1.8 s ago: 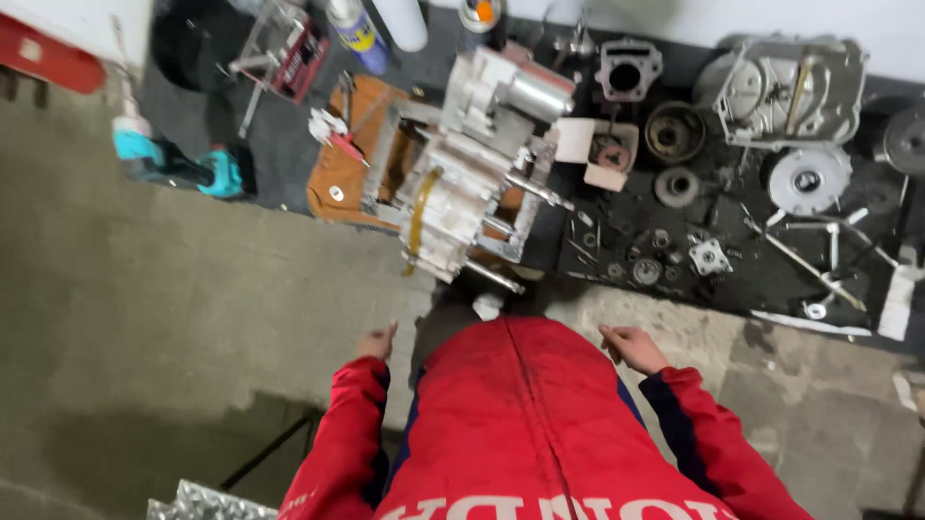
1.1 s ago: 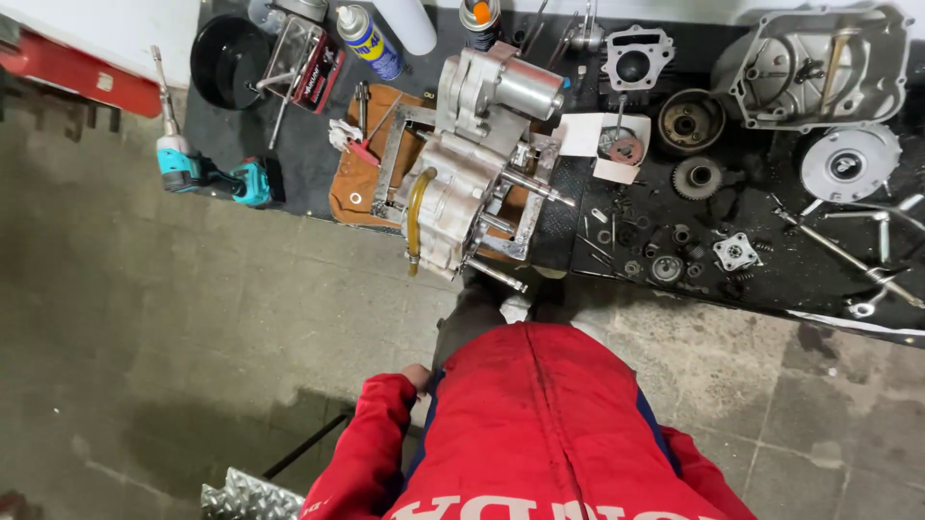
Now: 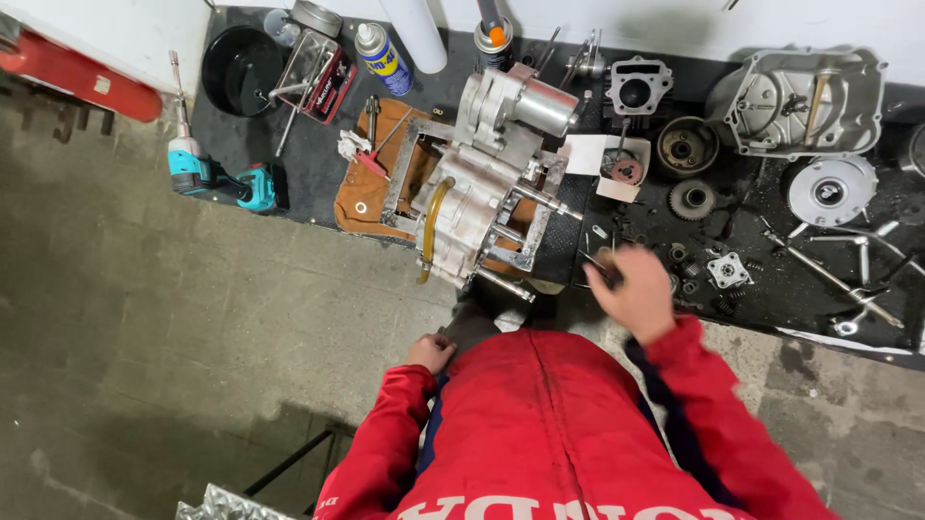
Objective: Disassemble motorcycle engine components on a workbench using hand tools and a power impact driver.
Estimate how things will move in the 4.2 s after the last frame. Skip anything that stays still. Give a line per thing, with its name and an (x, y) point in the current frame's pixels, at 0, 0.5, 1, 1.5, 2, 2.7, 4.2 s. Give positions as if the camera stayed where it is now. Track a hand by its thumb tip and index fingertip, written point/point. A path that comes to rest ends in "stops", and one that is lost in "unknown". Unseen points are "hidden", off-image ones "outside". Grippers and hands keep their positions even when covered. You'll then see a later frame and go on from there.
left hand: (454, 345)/(447, 343) (446, 347)/(439, 347) (446, 339)/(434, 333) (481, 293)/(410, 253) (460, 280)/(401, 237) (408, 256)/(397, 182) (419, 195)/(415, 164)
right hand: (588, 273)/(599, 263) (515, 193)/(527, 180) (518, 200)/(529, 184) (555, 122)/(558, 111) (519, 118)/(518, 102) (530, 115)/(552, 95) (578, 87)/(603, 94)

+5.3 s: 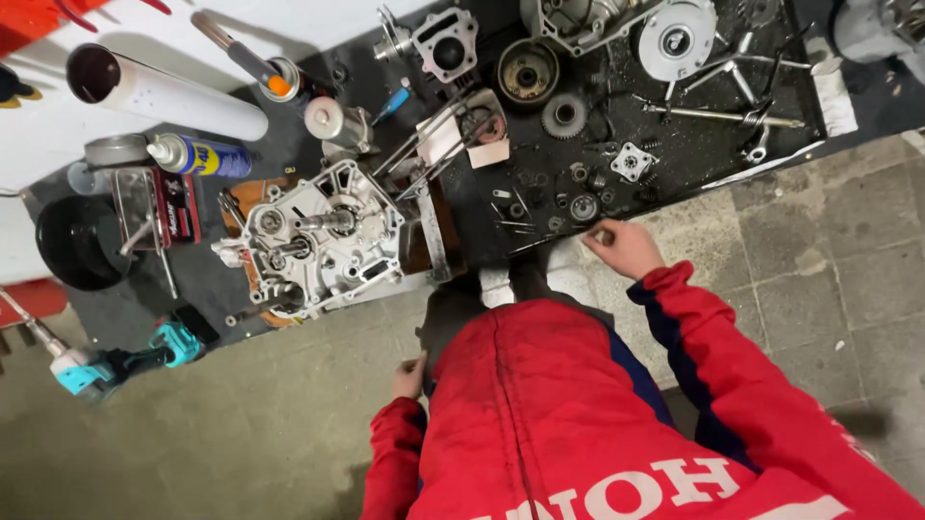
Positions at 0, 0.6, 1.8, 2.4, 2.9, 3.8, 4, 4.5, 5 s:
small dark metal part: hidden hidden hidden hidden (612, 216) (447, 296) (380, 313) (196, 301) (208, 259)
left hand: (421, 355)/(412, 366) (449, 350)/(439, 348) (451, 345)/(441, 341) (451, 344)/(442, 340) (450, 339)/(440, 334) (439, 318)/(433, 303) (368, 338)/(357, 318) (219, 304)/(212, 294) (219, 267)/(225, 257)
right hand: (585, 244)/(594, 239) (583, 261)/(589, 258) (584, 254)/(583, 232) (611, 235)/(616, 225) (606, 216)/(613, 215) (469, 268)/(468, 274) (410, 286)/(408, 287) (204, 321)/(176, 307) (214, 263)/(198, 257)

